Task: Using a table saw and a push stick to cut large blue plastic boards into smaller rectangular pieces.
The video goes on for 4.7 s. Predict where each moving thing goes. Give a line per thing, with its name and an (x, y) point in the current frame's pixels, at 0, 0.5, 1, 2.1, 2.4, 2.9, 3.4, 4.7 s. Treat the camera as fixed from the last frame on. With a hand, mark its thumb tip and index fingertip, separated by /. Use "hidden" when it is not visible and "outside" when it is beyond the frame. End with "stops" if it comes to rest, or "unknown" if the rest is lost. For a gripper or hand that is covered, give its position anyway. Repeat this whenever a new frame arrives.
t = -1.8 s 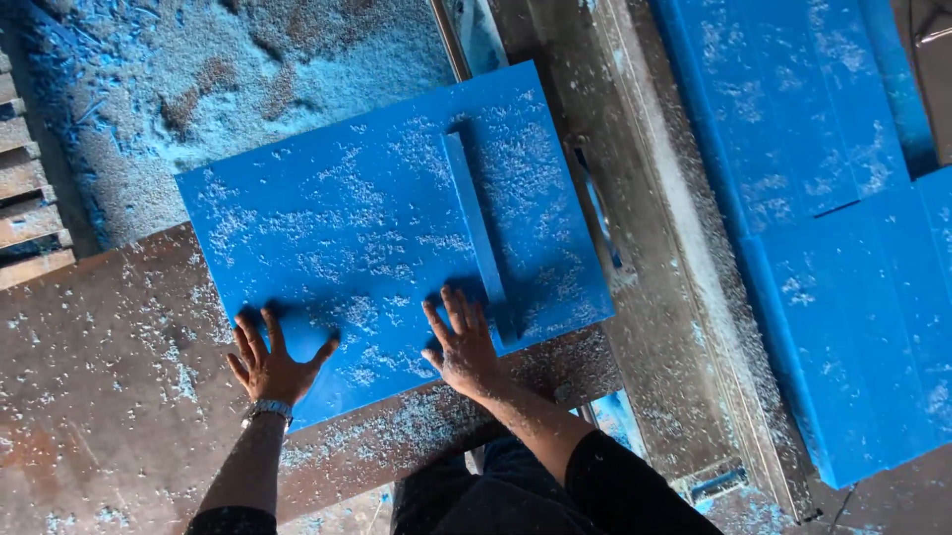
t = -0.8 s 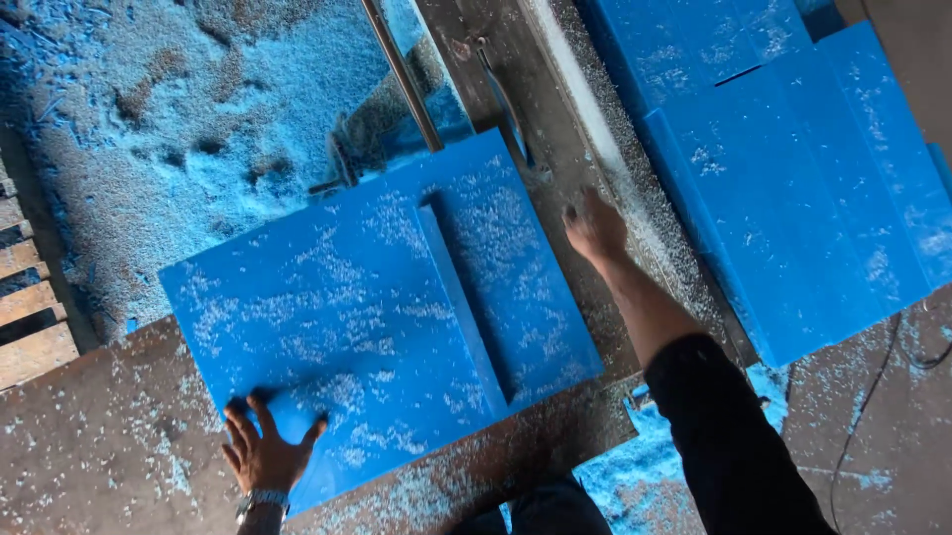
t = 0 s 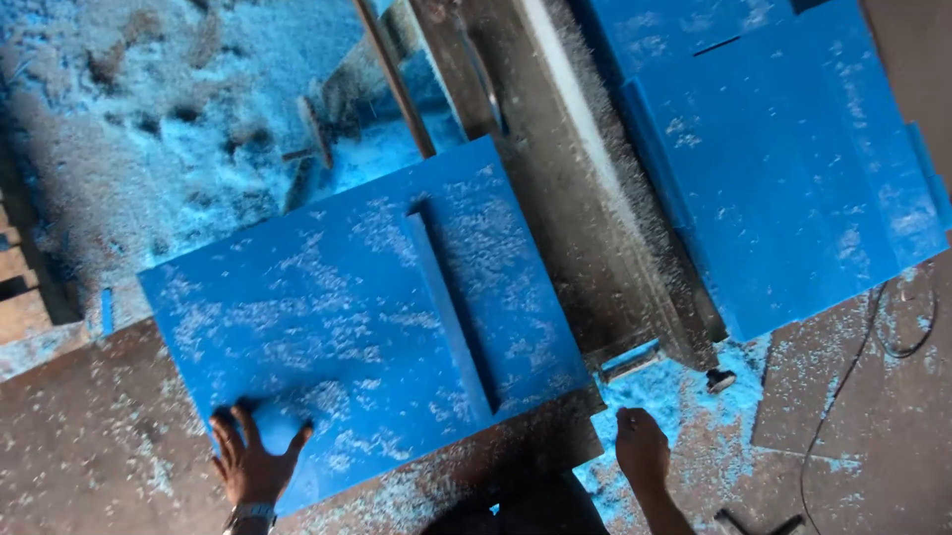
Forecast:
large blue plastic board: (364, 327) (371, 328) (398, 326) (397, 309) (422, 313) (431, 311) (440, 318) (447, 293)
narrow blue push stick: (449, 317) (449, 317) (449, 317) (449, 317) (449, 317) (449, 317) (449, 317) (758, 497)
left hand: (307, 435)/(230, 412) (200, 370)/(195, 377) (220, 379)/(226, 365) (244, 383)/(239, 387) (257, 350)/(244, 354) (267, 358)/(265, 355) (283, 352)/(277, 354) (475, 427)/(433, 374)
right hand: (619, 422)/(624, 419) (551, 385)/(538, 414) (574, 390)/(561, 405) (626, 390)/(647, 399) (609, 372)/(603, 398) (614, 364)/(614, 388) (619, 374)/(616, 388) (730, 519)/(746, 528)

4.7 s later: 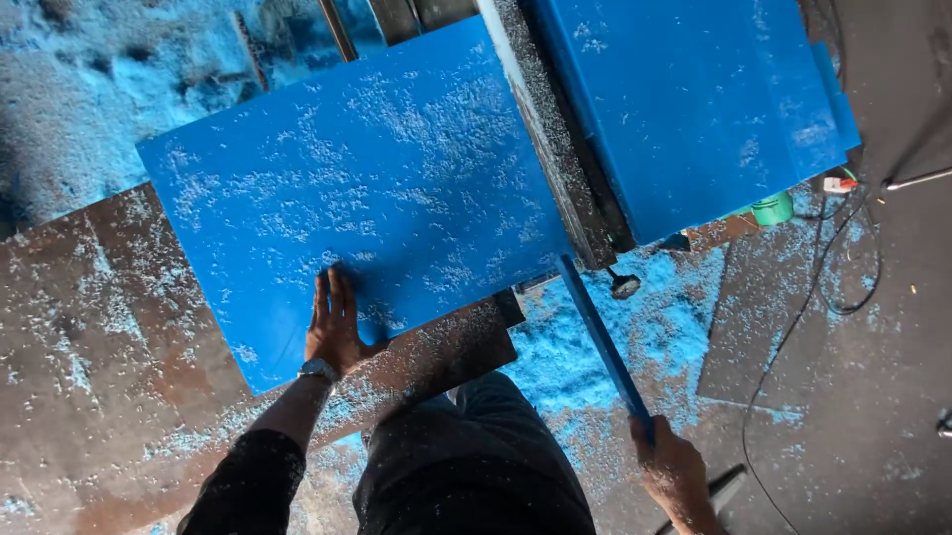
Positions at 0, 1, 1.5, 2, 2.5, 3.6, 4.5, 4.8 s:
large blue plastic board: (361, 201) (360, 193) (355, 192) (353, 183) (346, 165) (317, 91) (293, 29) (289, 18)
narrow blue push stick: (607, 349) (610, 344) (606, 336) (604, 329) (599, 311) (574, 204) (541, 127) (536, 107)
brown sliding saw table: (171, 357) (128, 362) (126, 360) (121, 347) (120, 331) (121, 271) (103, 209) (100, 199)
left hand: (390, 339)/(344, 277) (391, 329)/(347, 266) (390, 323)/(345, 261) (382, 314)/(342, 252) (381, 303)/(336, 237) (364, 241)/(312, 171) (352, 185)/(294, 113) (350, 174)/(290, 101)
right hand: (634, 430)/(651, 441) (636, 423)/(655, 430) (634, 414)/(649, 422) (632, 407)/(649, 415) (627, 394)/(647, 404) (613, 308)/(637, 324) (596, 238)/(621, 247) (593, 223)/(617, 242)

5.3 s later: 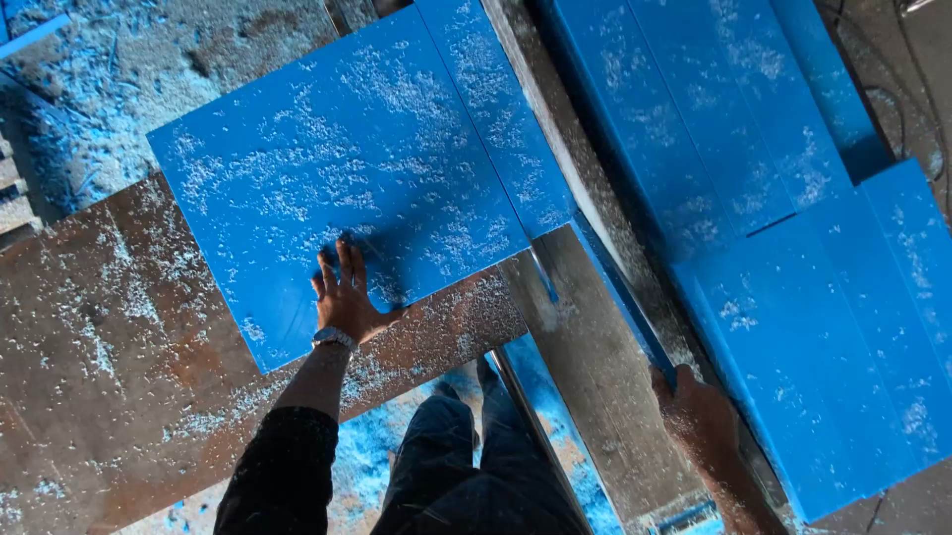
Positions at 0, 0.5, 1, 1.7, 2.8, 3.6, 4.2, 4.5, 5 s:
large blue plastic board: (339, 186) (278, 90) (278, 89) (286, 87) (274, 89) stops
narrow blue push stick: (625, 297) (536, 115) (338, 88) (323, 86) stops
cut blue rectangular plastic piece: (494, 107) outside outside outside (803, 30) (818, 14) (772, 22) outside outside
brown sliding saw table: (171, 357) (125, 252) (78, 190) (82, 162) stops
left hand: (408, 311)/(353, 248) (346, 241)/(290, 175) (360, 189)/(322, 132) (360, 194)/(321, 112) (543, 219)/(522, 124) (548, 196)/(526, 100) (539, 193)/(519, 104) (573, 139)/(539, 98) (615, 110)/(593, 55)
right hand: (657, 376)/(682, 394) (581, 230)/(603, 252) (394, 199)/(415, 198) (423, 40)/outside (745, 99)/(782, 40) (784, 132)/(806, 55) (774, 166)/(772, 146) (689, 118)/(686, 126) (666, 56)/(685, 39)

